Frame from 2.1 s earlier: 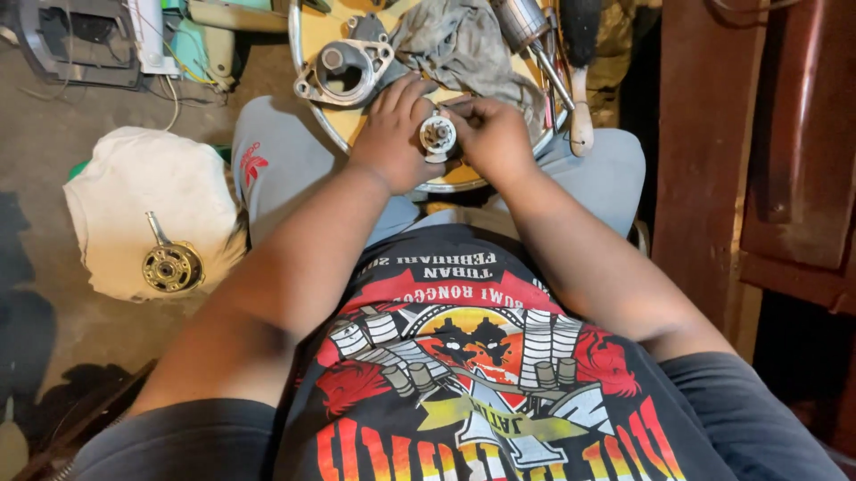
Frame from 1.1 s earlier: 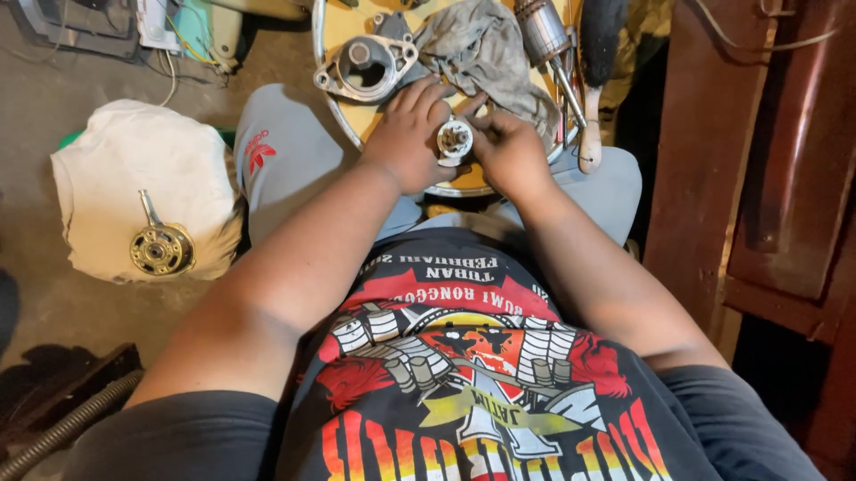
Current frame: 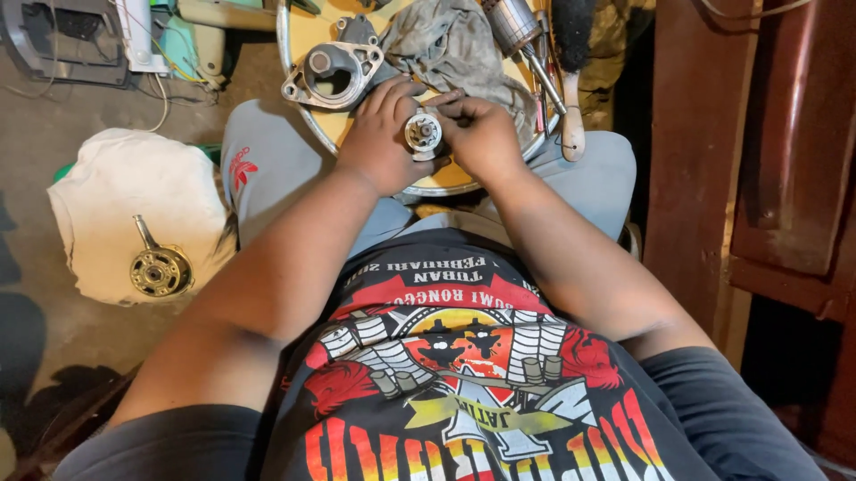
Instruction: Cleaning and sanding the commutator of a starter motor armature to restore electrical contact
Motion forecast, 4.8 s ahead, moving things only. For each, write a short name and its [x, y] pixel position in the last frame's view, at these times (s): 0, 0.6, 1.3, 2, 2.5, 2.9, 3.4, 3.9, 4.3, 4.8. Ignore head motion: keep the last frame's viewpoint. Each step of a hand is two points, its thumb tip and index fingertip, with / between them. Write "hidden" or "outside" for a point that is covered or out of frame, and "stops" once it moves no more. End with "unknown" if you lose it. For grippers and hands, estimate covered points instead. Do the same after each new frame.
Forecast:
folded piece of brown sandpaper: [445, 102] [447, 102] [457, 114] [454, 105] [451, 108] [443, 104] [437, 123] [436, 131] [442, 139] [441, 138]
left hand: [439, 162]/[419, 94] [440, 164]/[425, 99] [431, 149]/[429, 112] [427, 150]/[414, 119] [424, 150]/[416, 121] [431, 143]/[410, 121] [428, 143]/[412, 123] [425, 161]/[409, 130] stops
right hand: [432, 116]/[434, 114] [435, 119]/[439, 120] [449, 134]/[454, 132] [444, 129]/[451, 128] [448, 132]/[454, 132] [437, 126]/[444, 124] [440, 143]/[436, 127] [440, 142]/[440, 120] [444, 139]/[448, 129] [434, 128]/[439, 132]

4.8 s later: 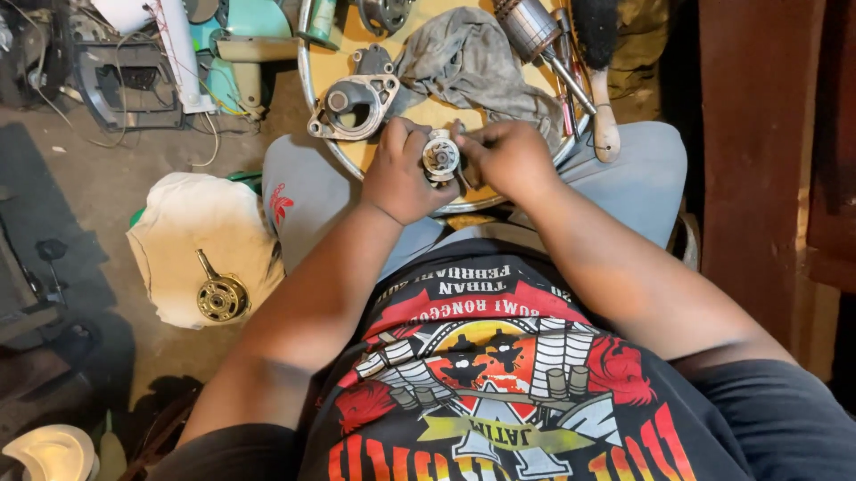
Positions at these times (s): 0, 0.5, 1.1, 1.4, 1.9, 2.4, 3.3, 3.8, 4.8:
starter motor shaft assembly with pinion gear and white collar: [441, 156] [442, 156] [453, 157] [463, 160] [469, 160] [470, 158] stops
folded piece of brown sandpaper: [464, 152] [493, 161] [484, 168] [482, 145] [495, 155] [492, 161] [491, 155] [489, 160] [493, 129]
left hand: [449, 178]/[425, 154] [453, 174]/[425, 152] [454, 190]/[454, 120] [474, 190]/[450, 136] [474, 187]/[456, 128] [477, 186]/[453, 133] stops
right hand: [456, 144]/[462, 146] [489, 151]/[494, 152] [489, 156]/[490, 149] [480, 143]/[481, 134] [485, 155]/[492, 161] [486, 158]/[491, 167] [486, 153]/[490, 157] [488, 156]/[494, 159] [484, 121]/[494, 137]

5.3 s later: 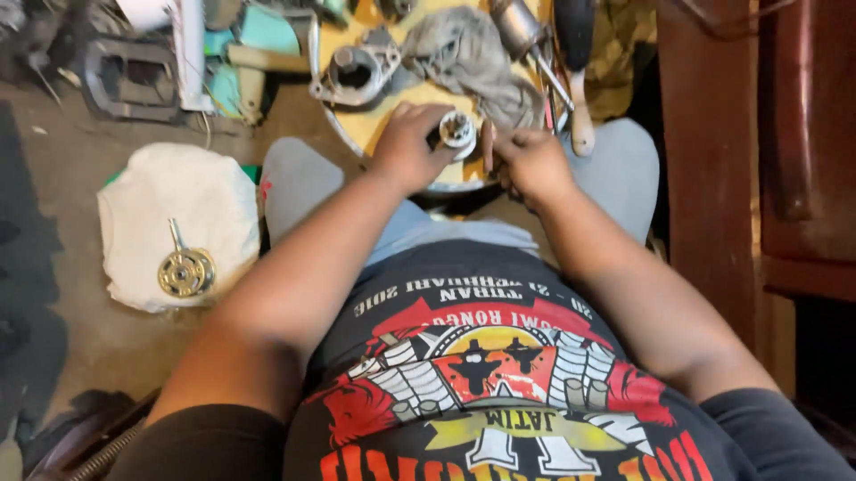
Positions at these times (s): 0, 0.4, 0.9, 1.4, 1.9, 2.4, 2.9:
folded piece of brown sandpaper: [488, 144] [494, 135] [488, 139] [487, 148] [486, 149] [475, 144] [502, 130]
left hand: [451, 154]/[450, 111] [462, 127]/[454, 99] [471, 141]/[460, 117] [481, 145]/[481, 109] [470, 139]/[445, 100] [467, 120]/[453, 100] [487, 133]/[477, 111]
right hand: [491, 136]/[490, 160] [498, 125]/[493, 132] [489, 134]/[486, 125] [488, 136]/[485, 130] [485, 134]/[484, 132] [483, 130]/[502, 145] [492, 129]/[502, 134]

